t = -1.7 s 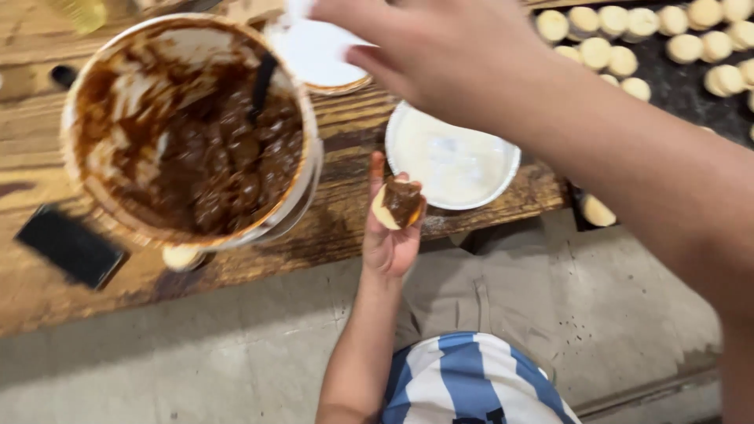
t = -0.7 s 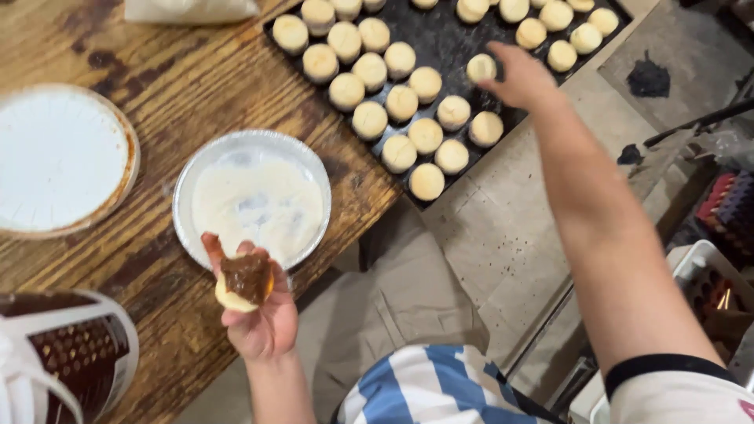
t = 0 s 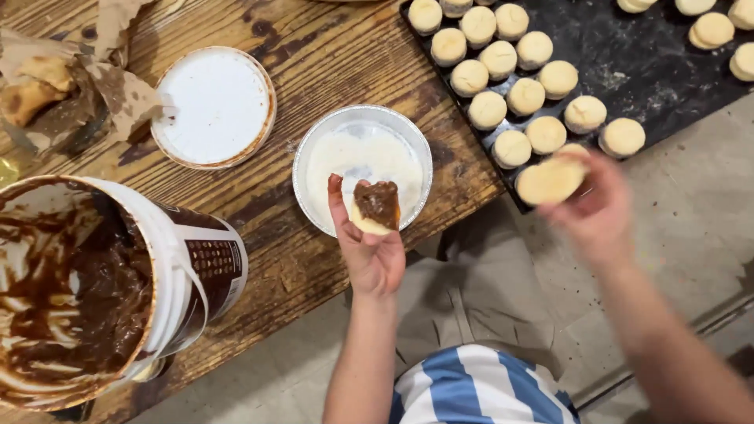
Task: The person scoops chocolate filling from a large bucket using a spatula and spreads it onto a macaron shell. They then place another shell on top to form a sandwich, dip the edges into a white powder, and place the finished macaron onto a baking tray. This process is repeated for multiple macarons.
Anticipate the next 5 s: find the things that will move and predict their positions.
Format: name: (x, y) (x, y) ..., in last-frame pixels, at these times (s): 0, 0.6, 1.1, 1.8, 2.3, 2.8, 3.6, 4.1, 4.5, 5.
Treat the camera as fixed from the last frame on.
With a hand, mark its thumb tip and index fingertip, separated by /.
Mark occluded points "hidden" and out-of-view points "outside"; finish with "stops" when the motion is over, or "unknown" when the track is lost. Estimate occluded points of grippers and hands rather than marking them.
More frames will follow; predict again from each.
round cookie shell topped with chocolate filling: (375, 207) (392, 228) (402, 235) (410, 280) (420, 271) (426, 259) (479, 214) (507, 205) (513, 206) (521, 224)
plain round cookie shell: (551, 178) (435, 249) (473, 253) (469, 264) (457, 261) (458, 261) (473, 241) (512, 231) (518, 230) (517, 239)
left hand: (371, 239)/(331, 177) (404, 263)/(341, 198) (404, 271)/(347, 197) (400, 324)/(358, 199) (426, 312)/(365, 199) (438, 298)/(377, 182) (508, 243)/(476, 128) (533, 238)/(512, 129) (534, 239)/(522, 134) (519, 259)/(544, 135)
right hand: (536, 206)/(571, 154) (423, 282)/(455, 226) (469, 288)/(497, 225) (471, 300)/(466, 236) (457, 295)/(455, 234) (458, 290)/(454, 235) (500, 251)/(479, 220) (524, 244)/(516, 221) (530, 241)/(522, 227) (531, 264)/(530, 219)

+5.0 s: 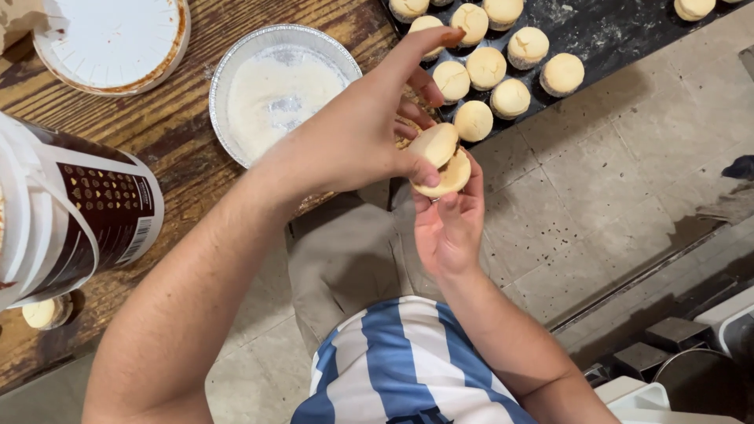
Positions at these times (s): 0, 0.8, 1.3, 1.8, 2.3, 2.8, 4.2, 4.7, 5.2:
round cookie shell topped with chocolate filling: (434, 146) (445, 173) (446, 188) (485, 189) (498, 173) (478, 161) (504, 144) (506, 158) (484, 174)
plain round cookie shell: (444, 173) (468, 196) (485, 186) (485, 200) (487, 192) (490, 175) (516, 171) (517, 188) (511, 187)
left hand: (432, 185)/(458, 40) (461, 225)/(499, 44) (445, 237)/(496, 57) (487, 241)/(546, 52) (507, 220)/(515, 55) (490, 186)/(498, 66) (520, 170)/(499, 59) (522, 178)/(499, 82) (477, 203)/(513, 85)
right hand: (453, 198)/(460, 154) (464, 229)/(485, 171) (482, 224)/(505, 162) (487, 229)/(502, 167) (486, 225)/(499, 161) (511, 187)/(475, 143) (490, 203)/(539, 160) (489, 188)/(528, 222) (482, 212)/(552, 192)

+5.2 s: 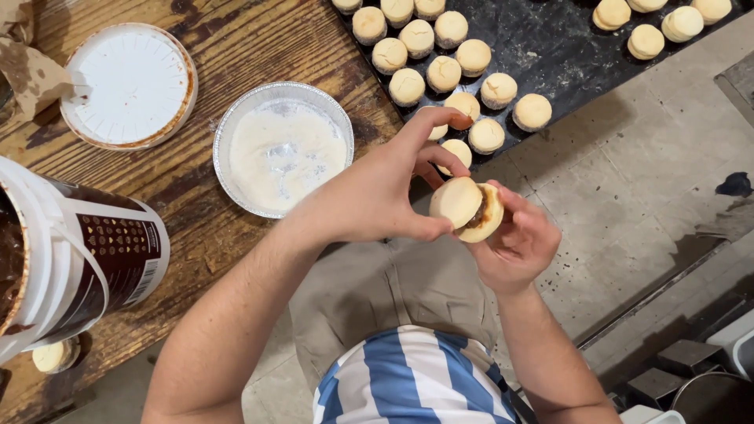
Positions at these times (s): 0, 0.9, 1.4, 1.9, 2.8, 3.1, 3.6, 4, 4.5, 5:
round cookie shell topped with chocolate filling: (456, 203) (472, 168) (471, 171) (478, 173) (476, 188) (474, 186) (477, 178) (480, 184) (477, 193) (466, 196)
plain round cookie shell: (481, 213) (463, 204) (478, 198) (491, 193) (490, 203) (491, 198) (491, 190) (499, 196) (495, 204) (483, 209)
left hand: (447, 229)/(468, 126) (476, 190)/(460, 105) (469, 193)/(465, 101) (484, 189)/(463, 103) (470, 212)/(516, 110) (472, 210)/(501, 107) (478, 202)/(482, 98) (478, 210)/(484, 94) (477, 223)/(474, 106) (470, 227)/(438, 127)
right hand: (461, 237)/(520, 215) (478, 226)/(485, 176) (492, 219)/(498, 174) (464, 221)/(525, 197) (506, 178)/(455, 189) (521, 186)/(472, 172) (502, 211)/(507, 170) (466, 221)/(529, 201) (462, 222)/(518, 234) (450, 231)/(520, 217)

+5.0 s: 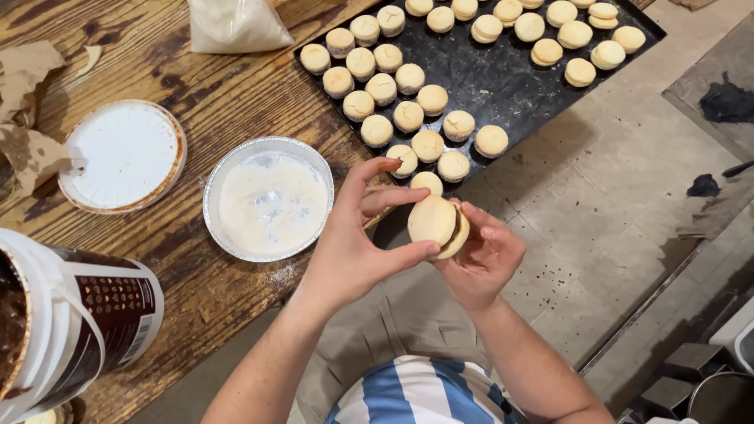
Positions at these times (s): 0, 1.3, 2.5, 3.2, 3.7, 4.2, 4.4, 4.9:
round cookie shell topped with chocolate filling: (432, 223) (381, 241) (374, 219) (355, 220) (347, 213) (270, 214) (265, 224) (336, 230)
plain round cookie shell: (449, 232) (391, 259) (358, 223) (341, 224) (334, 216) (265, 202) (259, 210) (336, 214)
left hand: (435, 248)/(397, 165) (391, 261)/(353, 262) (257, 243)/(202, 223) (223, 254)/(189, 240) (211, 259)/(187, 245) (204, 261)/(178, 250) (224, 249)/(180, 240) (233, 247)/(182, 223)
right hand: (427, 256)/(485, 236) (420, 240)/(369, 232) (391, 211)/(343, 222) (364, 212)/(342, 220) (352, 206)/(331, 209) (269, 227)/(264, 195) (262, 236)/(258, 200) (330, 242)/(337, 205)

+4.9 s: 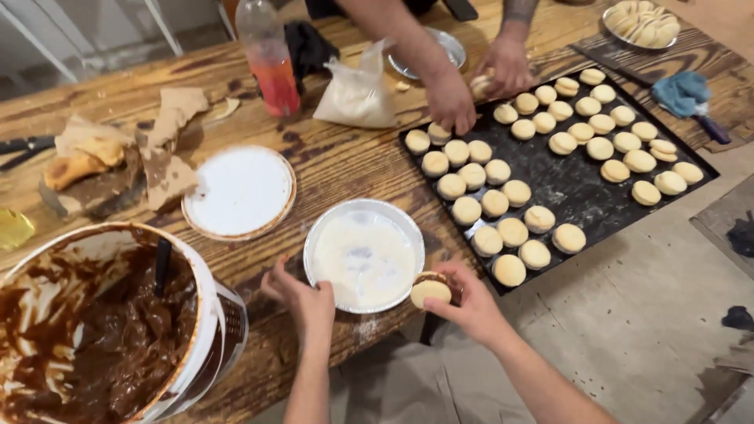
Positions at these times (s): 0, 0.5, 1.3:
round cookie shell topped with chocolate filling: (430, 294) (440, 290) (444, 281)
plain round cookie shell: (432, 279) (444, 276) (447, 266)
left hand: (323, 292)/(288, 261) (334, 294)/(302, 259) (346, 303)/(316, 270)
right hand: (424, 305)/(433, 271) (438, 297)/(441, 275) (441, 290)/(447, 260)

